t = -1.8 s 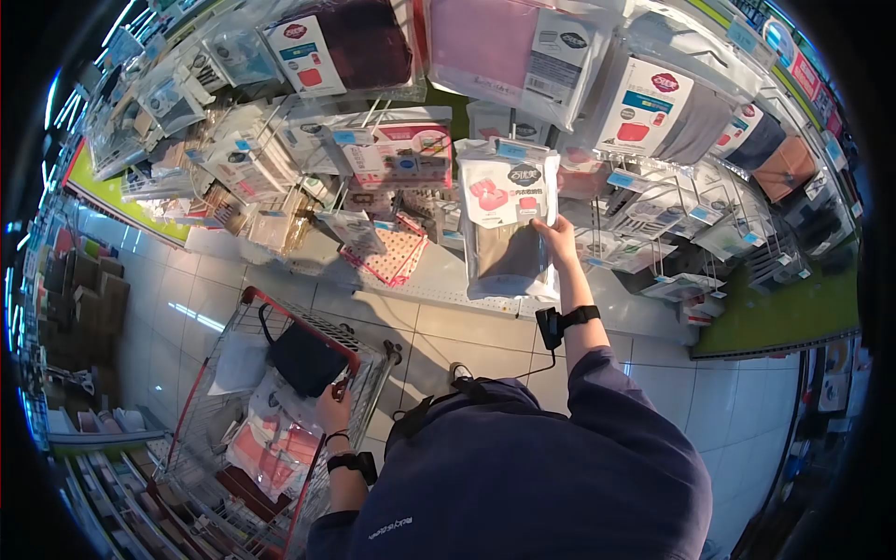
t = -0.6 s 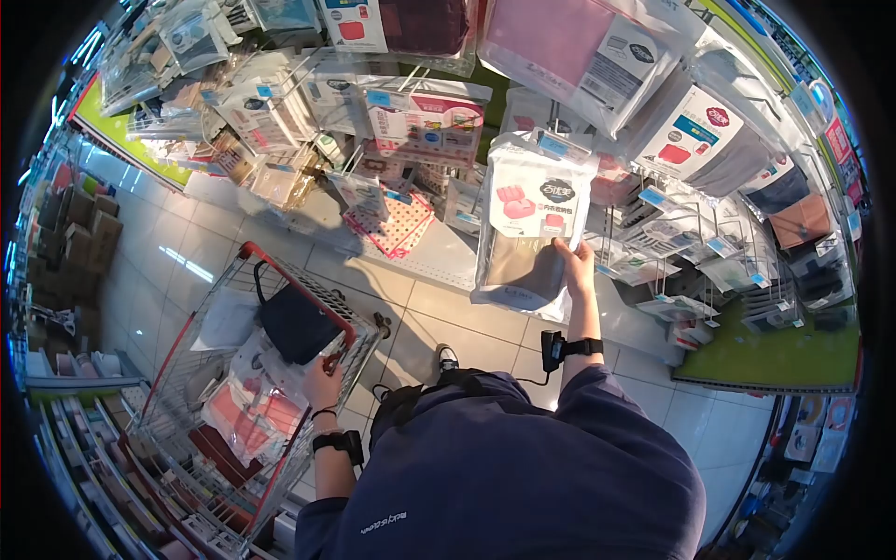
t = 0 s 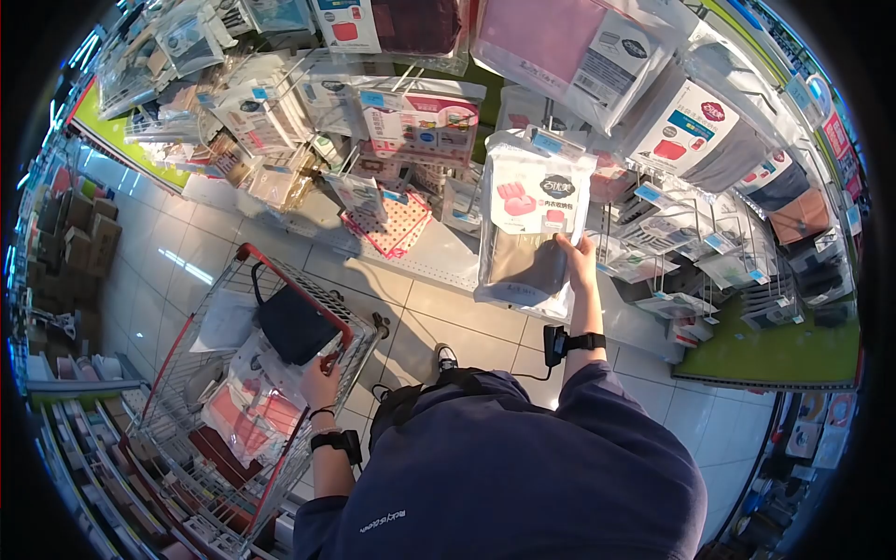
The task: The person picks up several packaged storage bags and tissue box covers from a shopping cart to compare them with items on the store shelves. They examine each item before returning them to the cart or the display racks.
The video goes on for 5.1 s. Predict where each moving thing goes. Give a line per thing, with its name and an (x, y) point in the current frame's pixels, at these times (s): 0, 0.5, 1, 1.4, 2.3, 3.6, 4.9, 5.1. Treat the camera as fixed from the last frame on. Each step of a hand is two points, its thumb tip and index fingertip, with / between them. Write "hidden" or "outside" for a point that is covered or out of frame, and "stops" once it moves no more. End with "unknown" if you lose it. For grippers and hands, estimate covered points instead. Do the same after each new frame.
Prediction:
packaged beige underwear storage bag: (532, 224) (536, 175) (531, 149) stops
packaged pink underwear storage bag: (269, 399) (269, 399) (269, 399) (269, 399) (261, 387) (594, 264) (607, 189) (607, 189)
left hand: (337, 366)/(328, 362) (336, 366)/(328, 364) (319, 396)/(316, 390) (271, 424)/(267, 419) (256, 395)/(255, 395) (350, 376)/(334, 352) (327, 379)/(306, 361) (276, 396)/(268, 394)
right hand: (559, 235)/(561, 229) (556, 190)/(570, 189) (477, 347)/(476, 341) (425, 368)/(425, 358) (415, 423)/(421, 409) (617, 270)/(622, 266) (480, 322)/(480, 317) (454, 297)/(454, 288)

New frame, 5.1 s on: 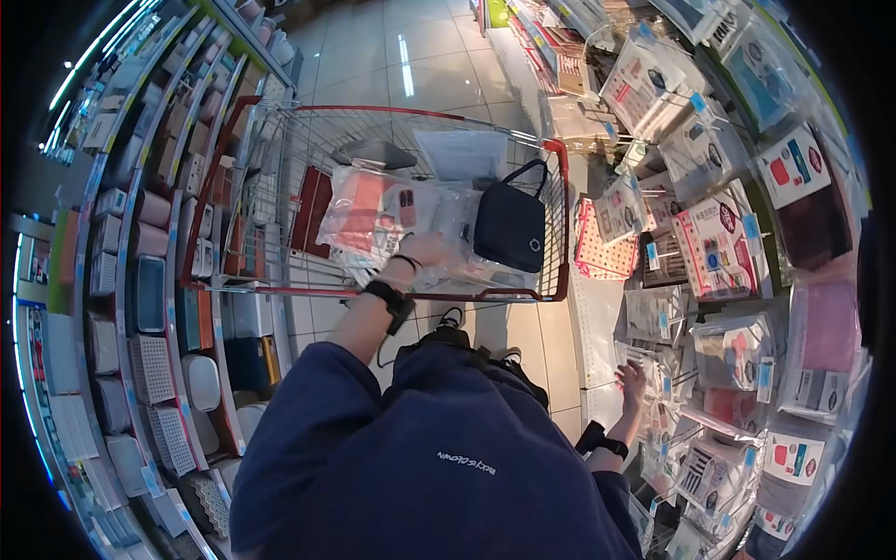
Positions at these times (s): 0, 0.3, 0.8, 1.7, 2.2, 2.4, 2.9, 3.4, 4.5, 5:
packaged pink shoe storage bag: (381, 213) (381, 213) (395, 225) (447, 174) (640, 384) (656, 408) (652, 406) (653, 403) (646, 424) (625, 437)
left hand: (450, 252)/(438, 240) (358, 207)/(339, 201) (352, 226)/(332, 219) (393, 195)/(389, 184) (585, 412)/(590, 401) (586, 419)/(589, 412) (581, 401)/(579, 396) (574, 391)/(576, 375) (569, 404)/(570, 399) (565, 413)/(565, 408)
right hand: (626, 366)/(628, 360) (605, 344)/(607, 336) (560, 356)/(562, 352) (576, 365)/(576, 351) (655, 452)/(658, 442) (654, 476)/(658, 467) (655, 471)/(659, 465) (654, 472)/(655, 469) (652, 477)/(657, 471) (643, 475)/(646, 469)

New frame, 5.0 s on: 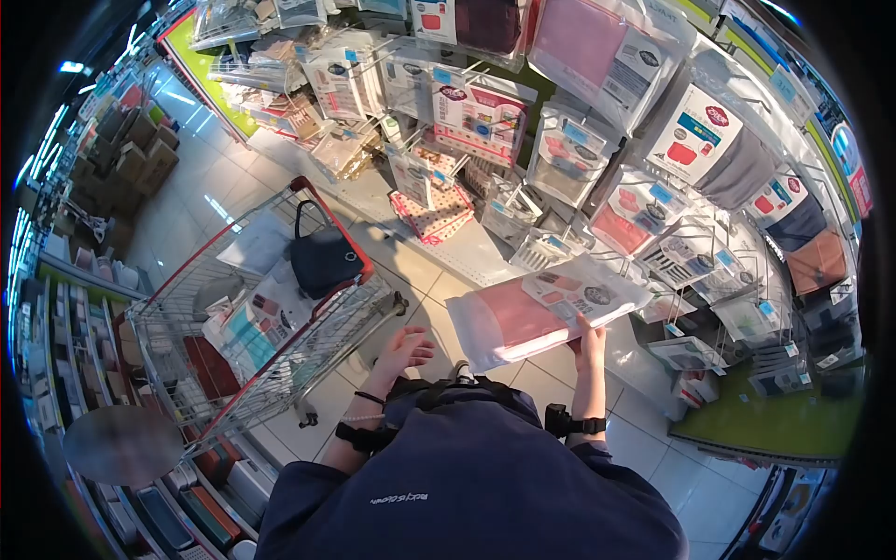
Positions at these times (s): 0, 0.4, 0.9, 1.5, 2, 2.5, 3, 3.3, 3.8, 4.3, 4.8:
packaged pink shoe storage bag: (546, 308) (552, 299) (557, 288) (534, 272) (490, 287) (497, 291) stops
left hand: (419, 334)/(425, 332) (423, 335)/(427, 332) (428, 333)/(431, 329) (409, 332)/(403, 316) (390, 329)/(399, 326) (396, 323)/(403, 327) (396, 328)/(403, 328) (406, 330)/(410, 321) (399, 330)/(400, 321) (413, 336)/(404, 348) (413, 337)/(402, 350)
right hand: (580, 315)/(583, 308) (572, 316)/(579, 305) (580, 309)/(588, 297) (574, 318)/(572, 306) (563, 335)/(556, 323) (558, 334)/(554, 322) (556, 336)/(551, 314) (553, 335)/(550, 316) stops

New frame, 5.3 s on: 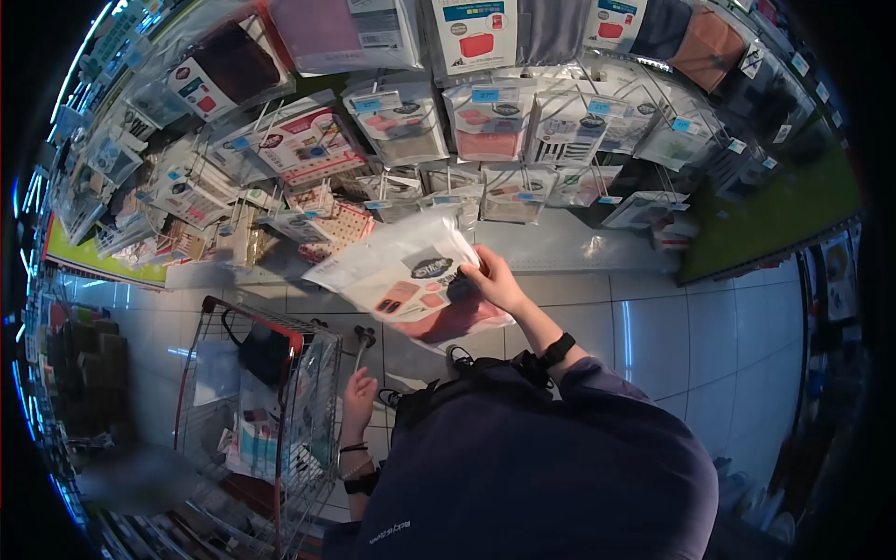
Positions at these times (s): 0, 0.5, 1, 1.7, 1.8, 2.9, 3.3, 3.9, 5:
packaged pink shoe storage bag: (417, 280) (510, 259) (515, 224) (521, 221) (522, 221) (524, 225) (527, 225) (544, 227) (549, 238)
left hand: (372, 381)/(364, 370) (403, 407)/(401, 400) (415, 400)/(410, 395) (420, 389)/(417, 383) (419, 387)/(414, 381) (415, 379)/(411, 374) (415, 368)/(411, 363) (438, 371)/(434, 367) (447, 377)/(445, 372)
right hand: (465, 267)/(463, 261) (537, 268)/(540, 264) (550, 239)/(550, 238) (556, 233)/(554, 231) stops

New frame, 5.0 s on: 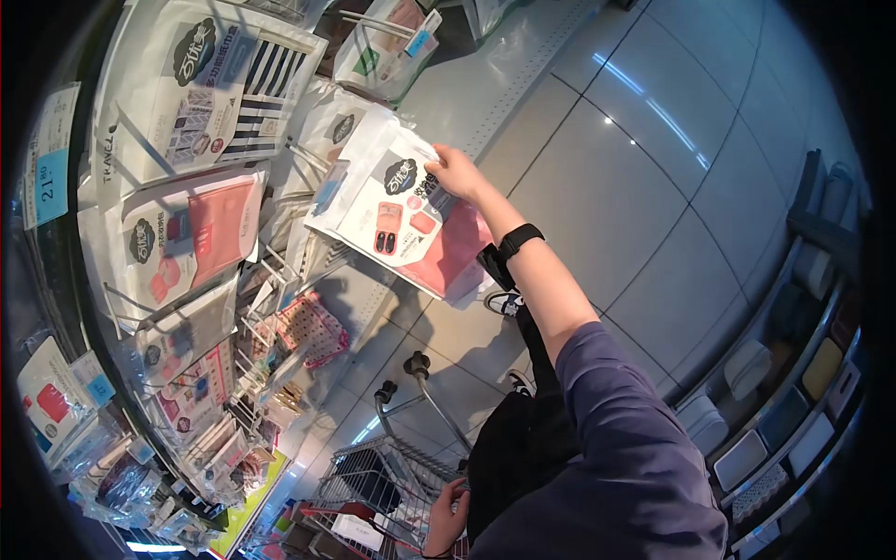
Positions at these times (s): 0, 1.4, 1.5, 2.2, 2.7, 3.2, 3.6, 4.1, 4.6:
packaged pink shoe storage bag: (406, 213) (400, 210) (399, 209) (352, 157) stops
left hand: (467, 494)/(463, 482) (473, 492)/(471, 480) (474, 492)/(472, 480) (444, 522)/(439, 508) (460, 553)/(456, 543) outside outside (462, 523)/(470, 522) (450, 531)/(458, 526)
right hand: (427, 166)/(428, 152) (425, 169)/(427, 157) (425, 169)/(426, 156) (557, 299)/(556, 295) (475, 341)/(478, 335) (391, 546)/(391, 540) (418, 531)/(414, 522) (465, 514)/(464, 501) (480, 516)/(481, 504)

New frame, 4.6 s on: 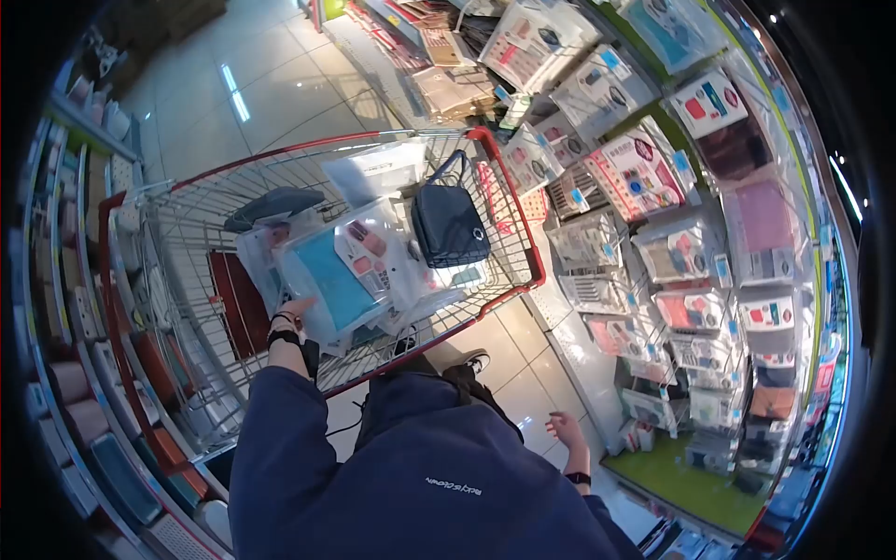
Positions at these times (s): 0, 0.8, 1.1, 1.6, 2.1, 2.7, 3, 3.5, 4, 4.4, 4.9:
packaged teal shoe storage bag: (350, 272) (566, 292) (612, 351) (617, 372) (620, 367) (626, 366) (632, 361) (639, 355) (641, 354) (648, 340) hidden
left hand: (313, 299)/(307, 305) (440, 322)/(443, 310) (515, 360)/(517, 321) (588, 404)/(584, 383) (611, 413)/(602, 397) (622, 409)/(615, 396) (623, 410)/(616, 396) (626, 408)/(618, 395) (627, 408)/(621, 395) (634, 406)/(628, 394) (587, 387)/(577, 369)
right hand: (553, 419)/(550, 415) (640, 370)/(636, 350) (652, 401)/(650, 398) (638, 378)/(634, 381) (640, 372)/(636, 375) (642, 369)/(639, 371) (647, 366)/(642, 370) (648, 363)/(643, 368) (650, 361)/(645, 365) (638, 375)/(644, 378) (568, 422)/(564, 421)

